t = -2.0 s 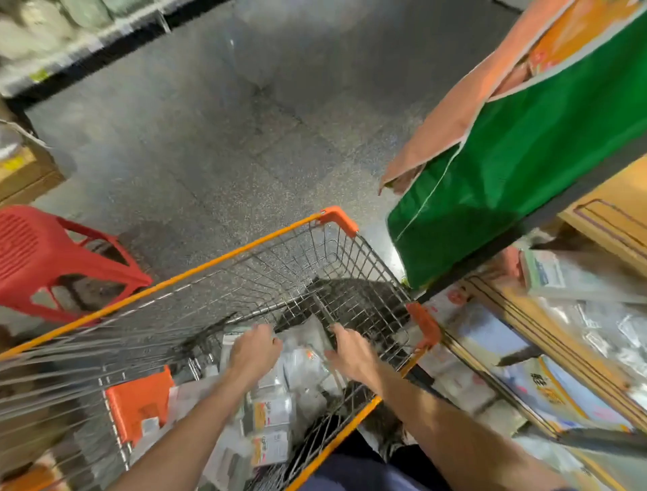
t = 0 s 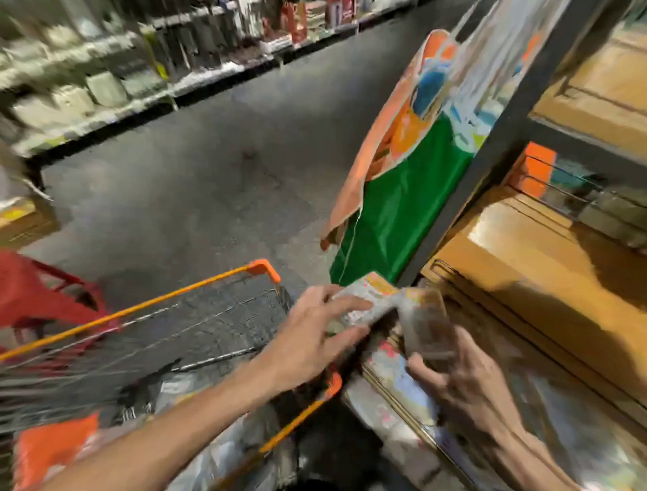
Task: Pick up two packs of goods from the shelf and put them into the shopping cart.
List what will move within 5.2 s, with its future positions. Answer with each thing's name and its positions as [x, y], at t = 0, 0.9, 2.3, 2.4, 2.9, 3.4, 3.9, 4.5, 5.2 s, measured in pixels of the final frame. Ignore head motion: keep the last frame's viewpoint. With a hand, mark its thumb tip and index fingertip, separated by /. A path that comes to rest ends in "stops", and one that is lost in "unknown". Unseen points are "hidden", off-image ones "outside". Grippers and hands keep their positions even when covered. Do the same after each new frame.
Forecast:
clear pack with orange label: [364, 296] [213, 382] hidden hidden hidden hidden hidden hidden hidden
clear pack with orange label: [427, 326] [231, 379] hidden hidden hidden hidden hidden hidden hidden
clear pack with orange label: hidden hidden outside outside outside outside [254, 320] [135, 490] hidden
clear pack with orange label: hidden hidden outside outside outside outside [276, 352] outside hidden
left hand: [367, 328]/[371, 300] [217, 386]/[217, 373] [578, 344]/[569, 332] [632, 366]/[626, 351] outside outside [250, 347]/[240, 336] outside [244, 342]/[243, 326]
right hand: [388, 337]/[396, 313] [220, 400]/[235, 384] outside outside outside outside [274, 359]/[277, 333] outside/[151, 477] [262, 359]/[277, 330]

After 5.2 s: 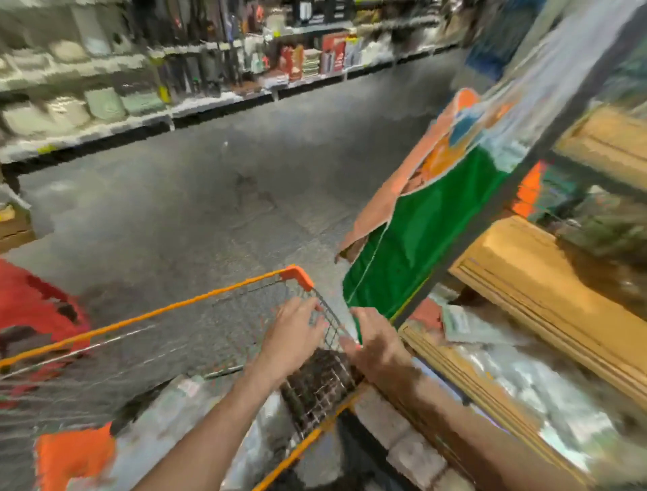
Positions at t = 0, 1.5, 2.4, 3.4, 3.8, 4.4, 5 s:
clear pack with orange label: hidden [617, 286] [202, 446] hidden hidden hidden hidden
clear pack with orange label: hidden outside [220, 444] hidden hidden hidden hidden
clear pack with orange label: hidden hidden hidden outside outside outside [344, 335]
clear pack with orange label: hidden outside outside outside outside outside [363, 348]
left hand: [326, 319]/[321, 306] [620, 300]/[611, 285] [204, 471]/[205, 438] [550, 330]/[542, 311] outside outside [341, 352]/[331, 332]
right hand: [341, 335]/[350, 312] [619, 308]/[638, 290] [207, 471]/[222, 417] [562, 354]/[583, 350] outside outside [349, 368]/[366, 341]

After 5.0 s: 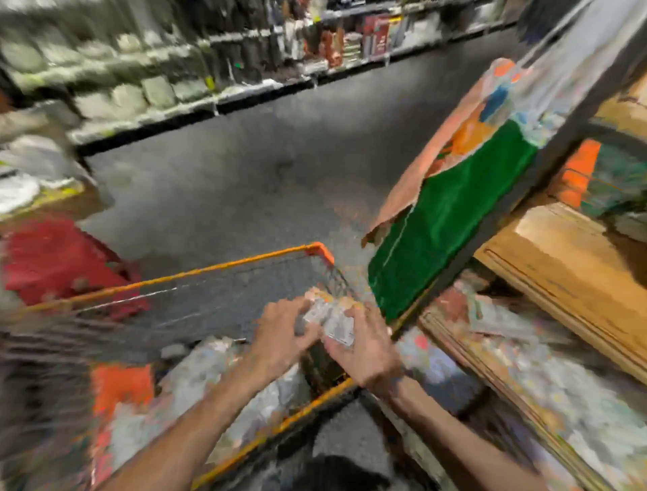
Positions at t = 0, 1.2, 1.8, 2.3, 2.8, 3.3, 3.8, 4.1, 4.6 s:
flat clear pack with green label: [500, 318] [500, 318] [500, 318] [485, 315] [462, 334] [166, 370] [105, 454] stops
flat clear pack with green label: hidden [566, 392] [566, 392] [559, 378] [521, 387] [203, 367] [140, 428] [140, 424] hidden
left hand: [318, 325]/[311, 307] [226, 351]/[224, 339] [472, 347]/[470, 312] [467, 320]/[477, 291] [401, 334]/[439, 309] [147, 414]/[136, 383] [116, 487]/[101, 471] [132, 428]/[119, 413] [402, 358]/[391, 337]
right hand: [324, 342]/[344, 316] [269, 382]/[283, 351] [533, 428]/[562, 417] [556, 393]/[592, 386] [500, 417]/[537, 392] [198, 402]/[233, 360] [131, 477]/[164, 432] [161, 420]/[184, 395] [446, 398]/[453, 393]

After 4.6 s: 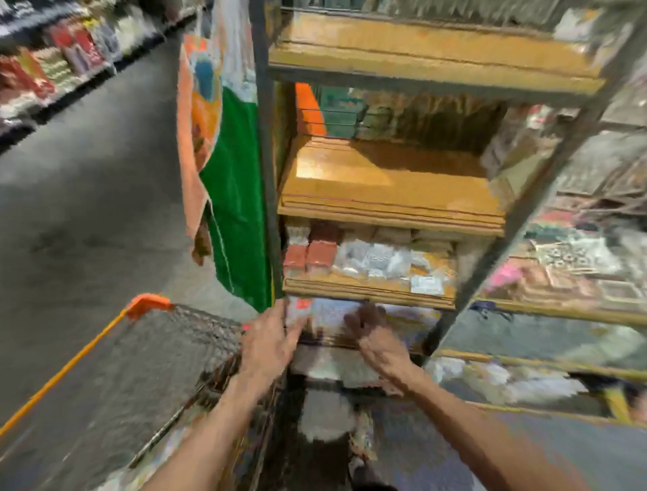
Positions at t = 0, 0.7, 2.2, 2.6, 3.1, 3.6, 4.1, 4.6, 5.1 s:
clear pack with orange label: [352, 257] [373, 246] outside hidden hidden hidden hidden hidden hidden
clear pack with orange label: [380, 260] [394, 250] outside hidden hidden hidden hidden hidden hidden
clear pack with orange label: hidden hidden hidden hidden [357, 251] [390, 253] [388, 247] [189, 368] outside
clear pack with orange label: hidden hidden hidden hidden [377, 256] [412, 258] [407, 257] [223, 353] outside
left hand: [302, 317]/[286, 307] [372, 244]/[364, 250] outside outside [352, 321]/[341, 308] [389, 265]/[384, 251] [382, 261]/[383, 251] [202, 386]/[187, 369] outside
right hand: [349, 321]/[355, 314] [390, 248]/[403, 259] outside [156, 489]/[171, 458] [401, 305]/[398, 307] [411, 261]/[421, 264] [407, 265]/[413, 262] [225, 372]/[235, 355] outside

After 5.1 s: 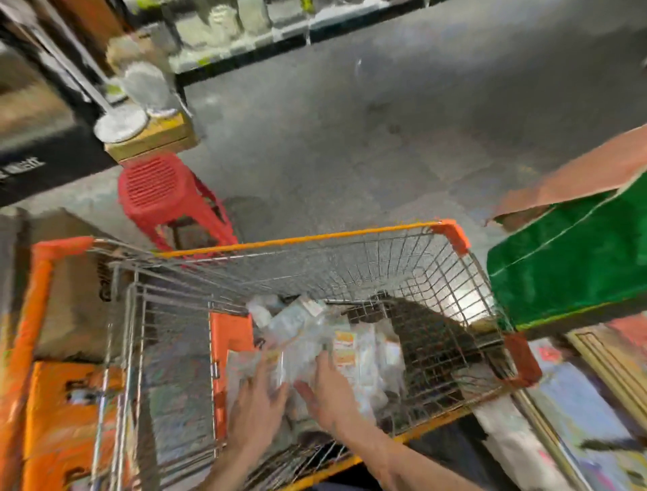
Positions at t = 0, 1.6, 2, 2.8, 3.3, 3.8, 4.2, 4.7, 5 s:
clear pack with orange label: hidden outside outside [390, 304] [234, 397] hidden hidden hidden hidden
clear pack with orange label: hidden outside outside [435, 336] [266, 395] hidden hidden hidden hidden
left hand: [288, 381]/[271, 353] outside outside [379, 316]/[374, 305] [237, 411]/[227, 404] [264, 375]/[257, 356] [551, 399]/[539, 376] outside outside
right hand: [295, 380]/[318, 352] outside outside [433, 369]/[439, 356] [278, 452]/[279, 415] [324, 392]/[332, 358] [628, 488]/outside outside outside

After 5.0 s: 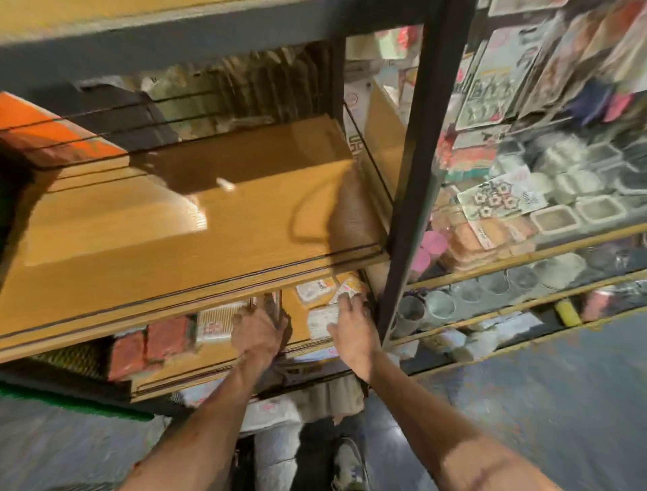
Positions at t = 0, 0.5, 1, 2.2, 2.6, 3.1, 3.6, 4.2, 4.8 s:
clear pack with orange label: [267, 306] [226, 331] outside hidden hidden hidden hidden hidden hidden
clear pack of white goods: [323, 322] [286, 325] outside hidden hidden hidden hidden hidden hidden
clear pack with orange label: [314, 290] [314, 290] [314, 290] [314, 290] [314, 290] [309, 288] [312, 291] outside outside
clear pack with orange label: [349, 290] [349, 290] [349, 290] [349, 290] [349, 290] [327, 282] [332, 297] outside outside
left hand: [286, 318]/[265, 304] [231, 353]/[213, 329] outside outside outside [307, 318]/[301, 284] [307, 306]/[293, 288] outside outside
right hand: [324, 342]/[343, 313] [276, 344]/[290, 307] outside outside outside/[217, 457] [330, 310]/[334, 292] [324, 310]/[329, 291] outside outside

